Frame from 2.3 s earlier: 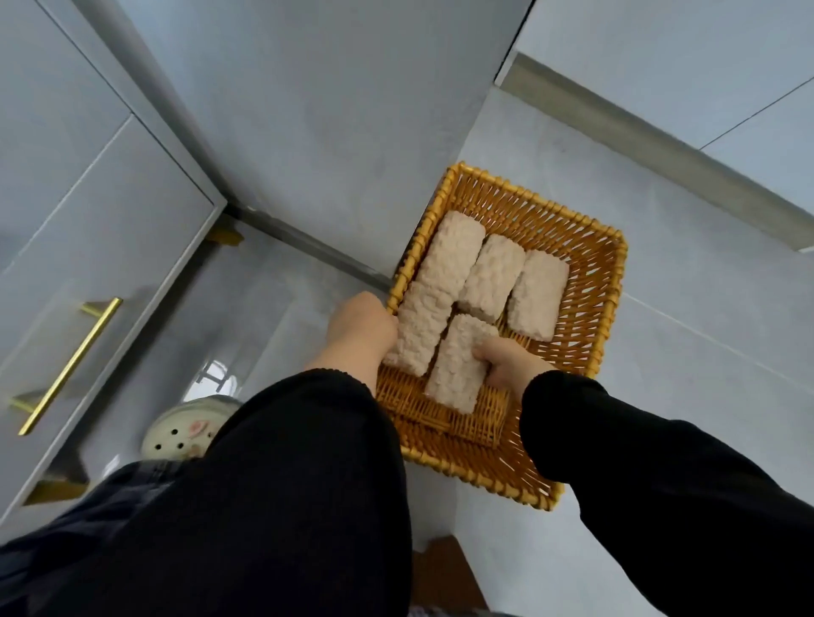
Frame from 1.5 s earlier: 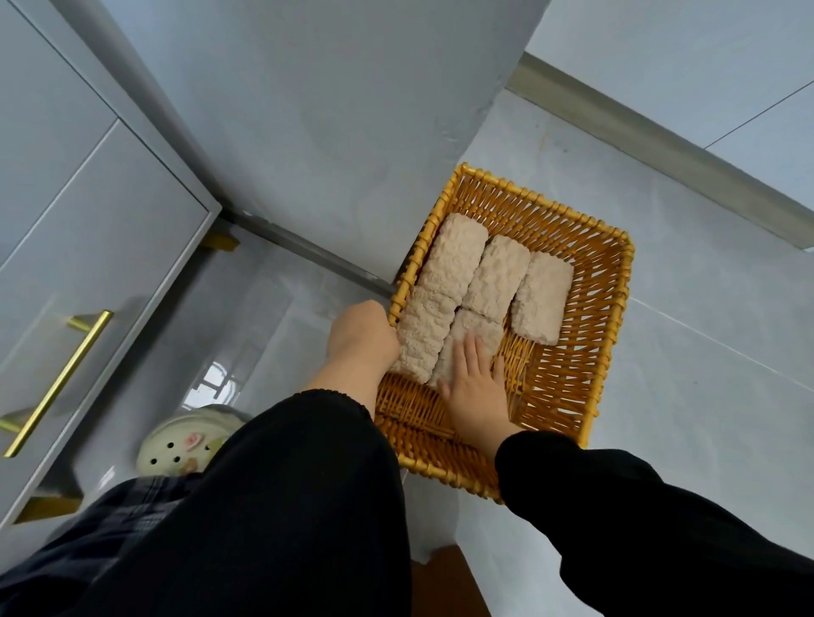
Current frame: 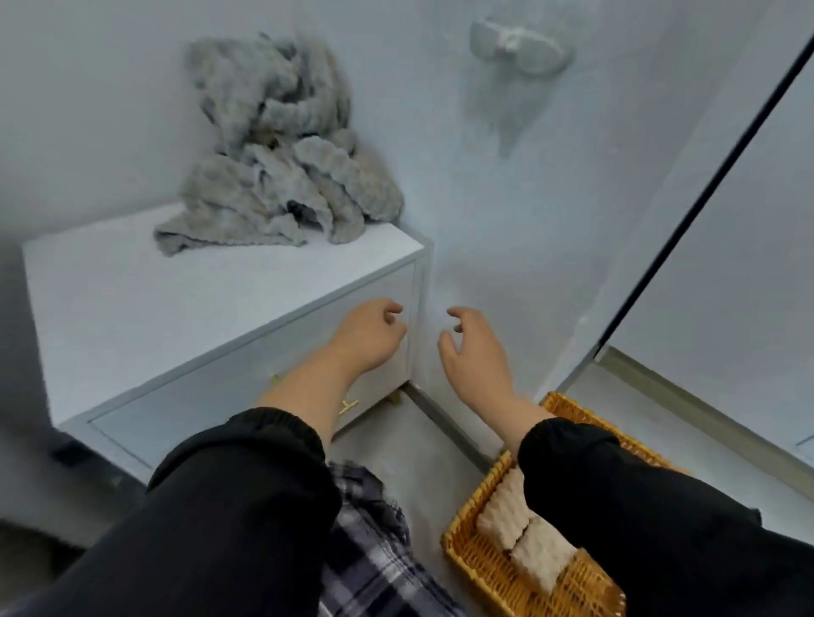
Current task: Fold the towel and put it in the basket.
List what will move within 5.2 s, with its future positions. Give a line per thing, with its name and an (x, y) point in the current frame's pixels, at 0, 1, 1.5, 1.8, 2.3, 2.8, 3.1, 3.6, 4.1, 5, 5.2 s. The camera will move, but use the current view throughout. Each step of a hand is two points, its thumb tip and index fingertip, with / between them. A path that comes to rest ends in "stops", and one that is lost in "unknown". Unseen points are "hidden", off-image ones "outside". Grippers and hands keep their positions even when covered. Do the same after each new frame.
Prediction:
beige textured towel: hidden hidden hidden (242, 128) (223, 118) (171, 97) (127, 98) (204, 181) (246, 245) (228, 306) (232, 308)
pile of gray towels: (280, 155) (280, 155) (255, 158) (262, 159) (251, 149) stops
left hand: (402, 320)/(400, 304) (216, 265)/(179, 233) (220, 231)/(178, 202) (223, 227)/(183, 201) (221, 227)/(184, 200) (204, 194)/(145, 158) (152, 131)/(36, 77) (146, 159)/(155, 149) (158, 219)/(177, 186) (141, 242)/(194, 226) (161, 244)/(220, 227)
right hand: (444, 329)/(449, 304) (291, 177)/(305, 140) (208, 142)/(169, 105) (253, 126)/(249, 80) (239, 95)/(244, 91) (209, 22)/(213, 47) (170, 35)/(168, 54) (248, 120)/(264, 120) (240, 178)/(233, 183) (200, 205)/(222, 251) (173, 220)/(197, 248)

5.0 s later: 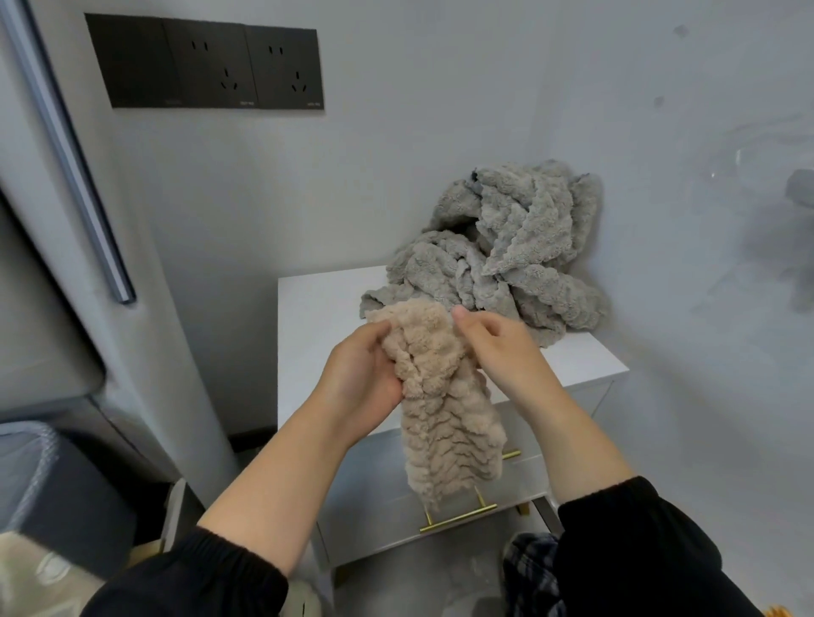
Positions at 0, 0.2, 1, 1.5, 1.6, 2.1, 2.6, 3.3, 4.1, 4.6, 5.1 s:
beige textured towel: (443, 397) (447, 402) (451, 415) (436, 403) (434, 400) (433, 362) (435, 389) (436, 387) (436, 370) (424, 374) (422, 374)
left hand: (395, 324)/(437, 318) (410, 330)/(458, 323) (371, 308)/(383, 317) (327, 321)/(339, 333) (331, 322)/(345, 325) (325, 288)/(346, 294) (332, 353)/(354, 346) (341, 396)/(331, 408) (434, 418)/(417, 353) (374, 410)/(388, 387) (364, 380)/(372, 386)
right hand: (452, 303)/(449, 342) (430, 314)/(431, 336) (515, 311)/(512, 318) (547, 319)/(555, 340) (545, 322)/(546, 333) (525, 306)/(516, 307) (549, 358)/(537, 348) (537, 411)/(549, 419) (520, 362)/(544, 367) (448, 416)/(462, 400) (460, 398)/(468, 396)

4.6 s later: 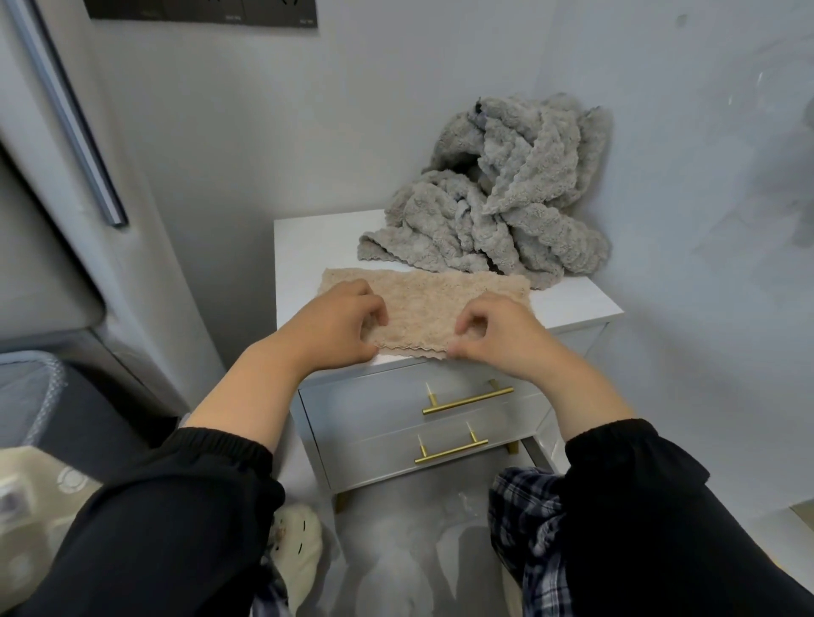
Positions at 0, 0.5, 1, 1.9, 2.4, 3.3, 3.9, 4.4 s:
beige textured towel: (421, 312) (419, 311) (433, 318) (480, 377) (447, 354) (436, 355) (437, 357) (431, 341)
left hand: (372, 344)/(386, 323) (362, 314)/(370, 321) (421, 322)/(424, 290) (471, 339)/(441, 280) (435, 283)/(436, 276) (423, 270)/(424, 275) (387, 289)/(384, 302) (376, 237)/(385, 264)
right hand: (444, 351)/(458, 336) (457, 334)/(464, 331) (522, 315)/(540, 338) (495, 319)/(499, 306) (497, 281)/(511, 265) (477, 298)/(455, 283) (476, 285)/(519, 294) (477, 243)/(471, 255)

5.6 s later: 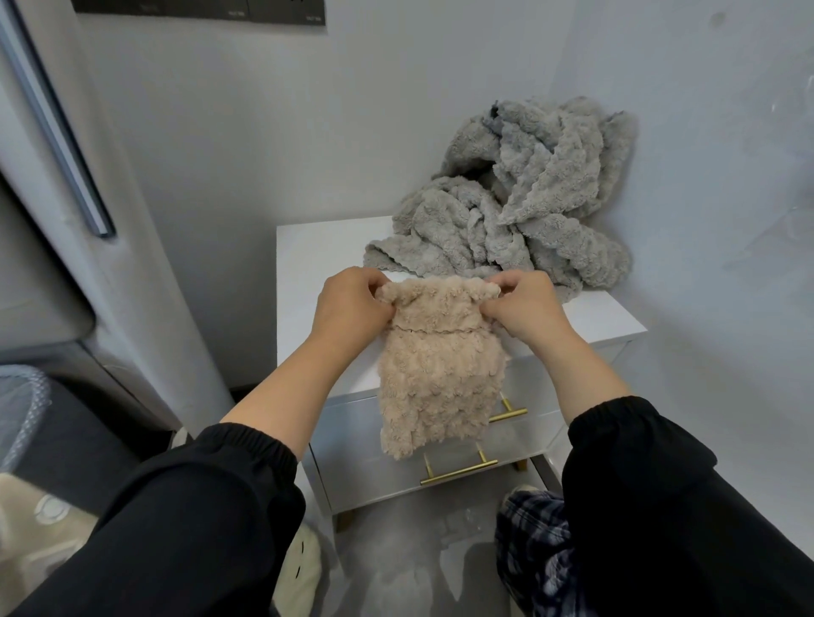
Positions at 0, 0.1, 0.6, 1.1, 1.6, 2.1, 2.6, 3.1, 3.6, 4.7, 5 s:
beige textured towel: (440, 361) (440, 354) (445, 344) (445, 350) (445, 348) (443, 315) (448, 333) (446, 334) (458, 302) outside outside
left hand: (383, 304)/(394, 297) (382, 292)/(395, 286) (388, 305)/(394, 299) (401, 310)/(394, 317) (403, 324)/(400, 303) (383, 308)/(393, 281) (424, 322)/(399, 329) (430, 344)/(409, 292) (443, 311)/(438, 288) (802, 556)/(788, 524) outside
right hand: (485, 311)/(478, 300) (487, 299)/(480, 285) (492, 302)/(480, 285) (481, 309)/(485, 324) (482, 331)/(475, 309) (494, 306)/(474, 279) (477, 319)/(487, 328) (463, 347)/(470, 298) (484, 293)/(471, 287) outside outside

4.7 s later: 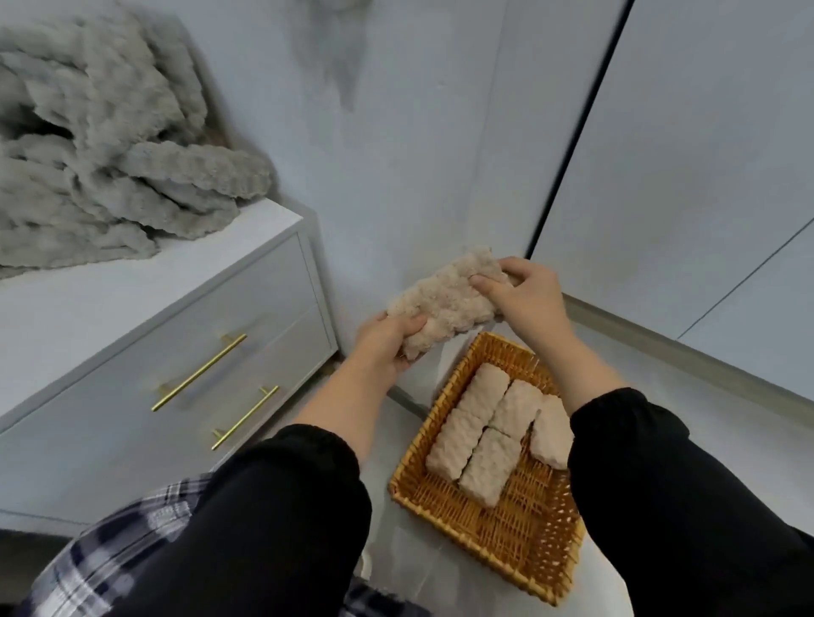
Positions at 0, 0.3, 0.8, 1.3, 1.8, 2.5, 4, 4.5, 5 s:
beige textured towel: (448, 300) (486, 338) (526, 439) (527, 493) (530, 486) (529, 505) (529, 505) hidden hidden
left hand: (427, 324)/(421, 309) (469, 359)/(465, 355) (444, 391)/(435, 402) (437, 426)/(433, 431) (427, 425)/(429, 432) (429, 416)/(429, 421) (412, 377)/(409, 357) (220, 306)/(212, 269) (61, 290)/(21, 262)
right hand: (468, 277)/(475, 275) (516, 318)/(493, 324) (534, 423)/(544, 420) (550, 471)/(545, 475) (518, 483)/(526, 470) (496, 441)/(504, 423) (457, 394)/(458, 368) (281, 299)/(284, 261) (141, 252)/(150, 211)

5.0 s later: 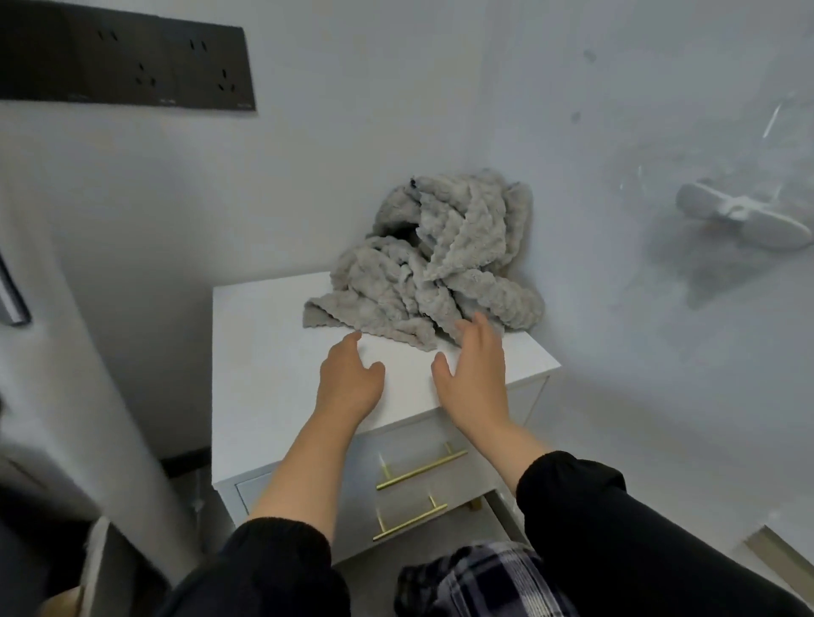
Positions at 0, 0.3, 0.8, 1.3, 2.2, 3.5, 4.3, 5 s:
beige textured towel: hidden hidden (487, 267) (493, 266) (494, 189) (373, 396) (384, 429) (388, 427)
pile of gray towels: (430, 261) (429, 270) (399, 278) (410, 273) stops
left hand: (375, 359)/(356, 325) (361, 338)/(342, 308) (289, 299)/(266, 276) (359, 275)/(332, 241) (423, 289)/(399, 248) (329, 320)/(370, 331) (380, 403)/(395, 375) (360, 375)/(395, 375)
right hand: (439, 351)/(457, 321) (480, 214)/(506, 186) (348, 293)/(348, 262) (501, 270)/(511, 258) (531, 140)/(526, 150) (379, 331)/(374, 328) (383, 378)/(378, 348) (398, 370)/(397, 372)

